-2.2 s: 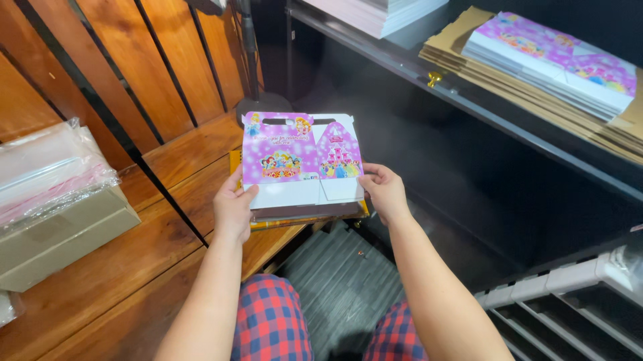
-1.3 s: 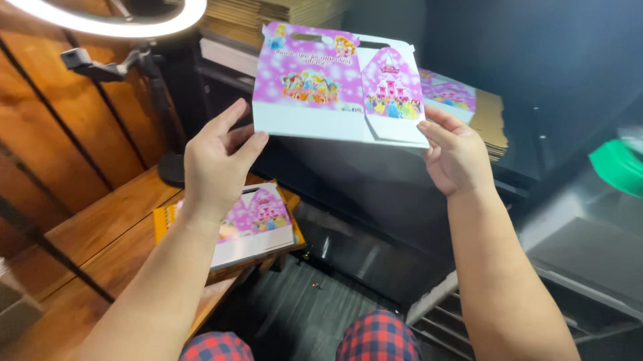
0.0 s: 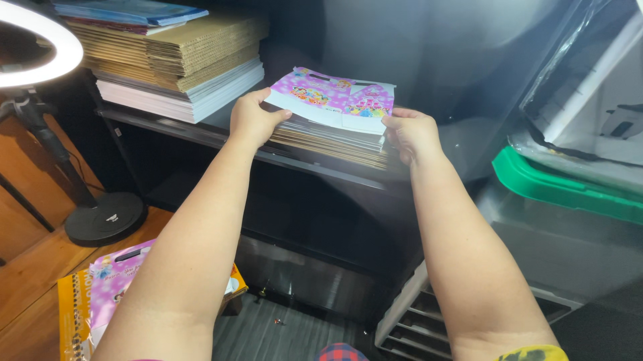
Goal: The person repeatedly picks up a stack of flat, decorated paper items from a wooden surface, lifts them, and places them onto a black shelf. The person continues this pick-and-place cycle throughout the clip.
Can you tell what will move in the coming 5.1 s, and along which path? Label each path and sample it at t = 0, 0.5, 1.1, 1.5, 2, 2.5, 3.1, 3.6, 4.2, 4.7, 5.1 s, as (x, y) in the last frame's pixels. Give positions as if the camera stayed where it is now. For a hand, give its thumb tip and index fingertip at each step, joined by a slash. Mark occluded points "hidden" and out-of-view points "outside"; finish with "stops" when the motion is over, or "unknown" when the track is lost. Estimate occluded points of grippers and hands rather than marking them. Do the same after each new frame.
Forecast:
flat pink princess gift box: (332, 99) (332, 111) stops
flat pink princess gift box: (116, 276) (116, 276) (116, 276) (116, 276) (116, 276) (116, 276) (64, 313) (52, 318) (62, 312) (55, 316) (48, 315)
left hand: (291, 114)/(268, 91) (291, 123)/(272, 104) (291, 125)/(271, 109) (250, 138)/(240, 126) (127, 280)/(116, 272) (85, 324)/(73, 318) (104, 320)/(86, 313) (103, 319)/(89, 310) (91, 327)/(77, 314) (86, 326)/(74, 316) (81, 326)/(68, 319)
right hand: (376, 117)/(390, 114) (377, 129)/(390, 125) (381, 135)/(388, 130) (376, 118)/(379, 106) (253, 228)/(253, 219) (228, 269)/(231, 258) (213, 274)/(223, 261) (211, 276)/(221, 262) (218, 277)/(218, 263) stops

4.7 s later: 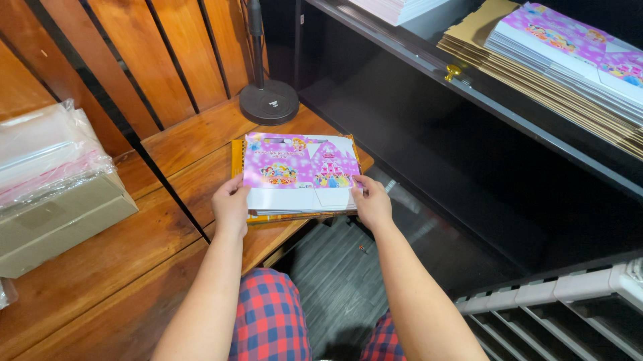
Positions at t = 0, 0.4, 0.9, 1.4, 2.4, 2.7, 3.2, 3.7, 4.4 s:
flat pink princess gift box: (302, 171) (301, 168) (294, 162) (294, 163) (498, 66) (623, 17) outside (609, 30) (590, 47)
left hand: (252, 186)/(245, 175) (252, 185)/(243, 175) (244, 182)/(235, 174) (239, 180)/(232, 173) (339, 109)/(327, 81) (450, 37)/(440, 15) (547, 23)/outside (534, 37)/(510, 8) (519, 49)/(499, 25)
right hand: (353, 189)/(355, 177) (352, 190)/(356, 178) (355, 175)/(357, 170) (349, 182)/(350, 169) (549, 132)/(566, 99) outside outside outside outside

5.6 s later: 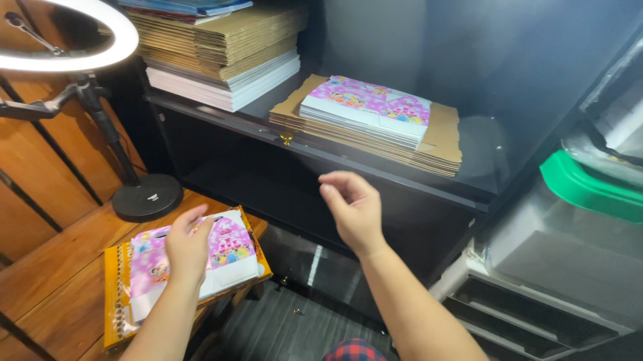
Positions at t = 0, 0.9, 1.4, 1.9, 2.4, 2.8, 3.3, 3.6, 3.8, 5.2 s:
flat pink princess gift box: (206, 261) (193, 257) (191, 256) (187, 255) (186, 256) (189, 254) (182, 251) (175, 247) (174, 245) (316, 95)
left hand: (211, 219)/(203, 206) (140, 284)/(127, 276) (140, 283)/(130, 279) (134, 282)/(127, 278) (132, 284)/(124, 280) (136, 283)/(126, 280) (125, 286)/(118, 283) (120, 285)/(115, 282) (119, 282)/(115, 279) (273, 132)/(236, 98)
right hand: (321, 185)/(321, 175) (246, 251)/(250, 241) (245, 251)/(249, 242) (245, 251)/(245, 245) (252, 256)/(249, 242) (250, 255)/(249, 242) (248, 256)/(251, 242) (241, 246)/(244, 240) (240, 245)/(242, 236) (394, 131)/(400, 119)

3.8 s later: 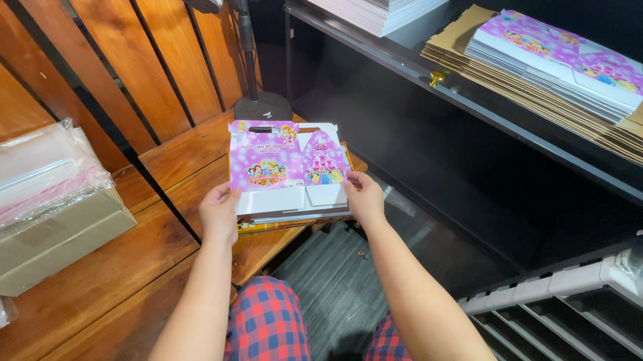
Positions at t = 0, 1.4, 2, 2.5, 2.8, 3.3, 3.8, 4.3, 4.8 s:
flat pink princess gift box: (288, 167) (538, 21) (593, 16) (574, 30) (560, 46) (557, 50) (554, 51) (550, 60) (550, 60)
left hand: (238, 187)/(233, 183) (462, 64)/(426, 14) (531, 33)/outside (513, 40)/(487, 7) (504, 47)/(483, 15) (501, 53)/(480, 26) (498, 54)/(478, 29) (485, 47)/(477, 21) (348, 135)/(345, 120)
right hand: (345, 183)/(347, 174) (629, 90)/(641, 75) outside (640, 73)/outside (628, 84)/(640, 82) (624, 91)/(636, 91) (620, 94)/(632, 94) (631, 91)/(637, 92) (571, 133)/(579, 121)

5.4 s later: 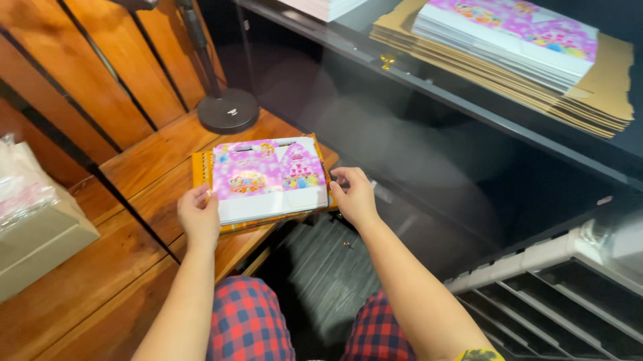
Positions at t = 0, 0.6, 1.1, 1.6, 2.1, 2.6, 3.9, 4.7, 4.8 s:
flat pink princess gift box: (270, 179) (268, 179) (266, 178) (265, 178) (265, 178) (265, 179) (265, 177) (266, 170) (264, 167)
right hand: (333, 184)/(334, 174) (328, 192)/(322, 178) (327, 192)/(322, 177) (326, 193)/(322, 178) (326, 194)/(322, 178) (323, 195)/(322, 178) (319, 195)/(322, 178) (320, 186)/(324, 177) (319, 183)/(323, 175)

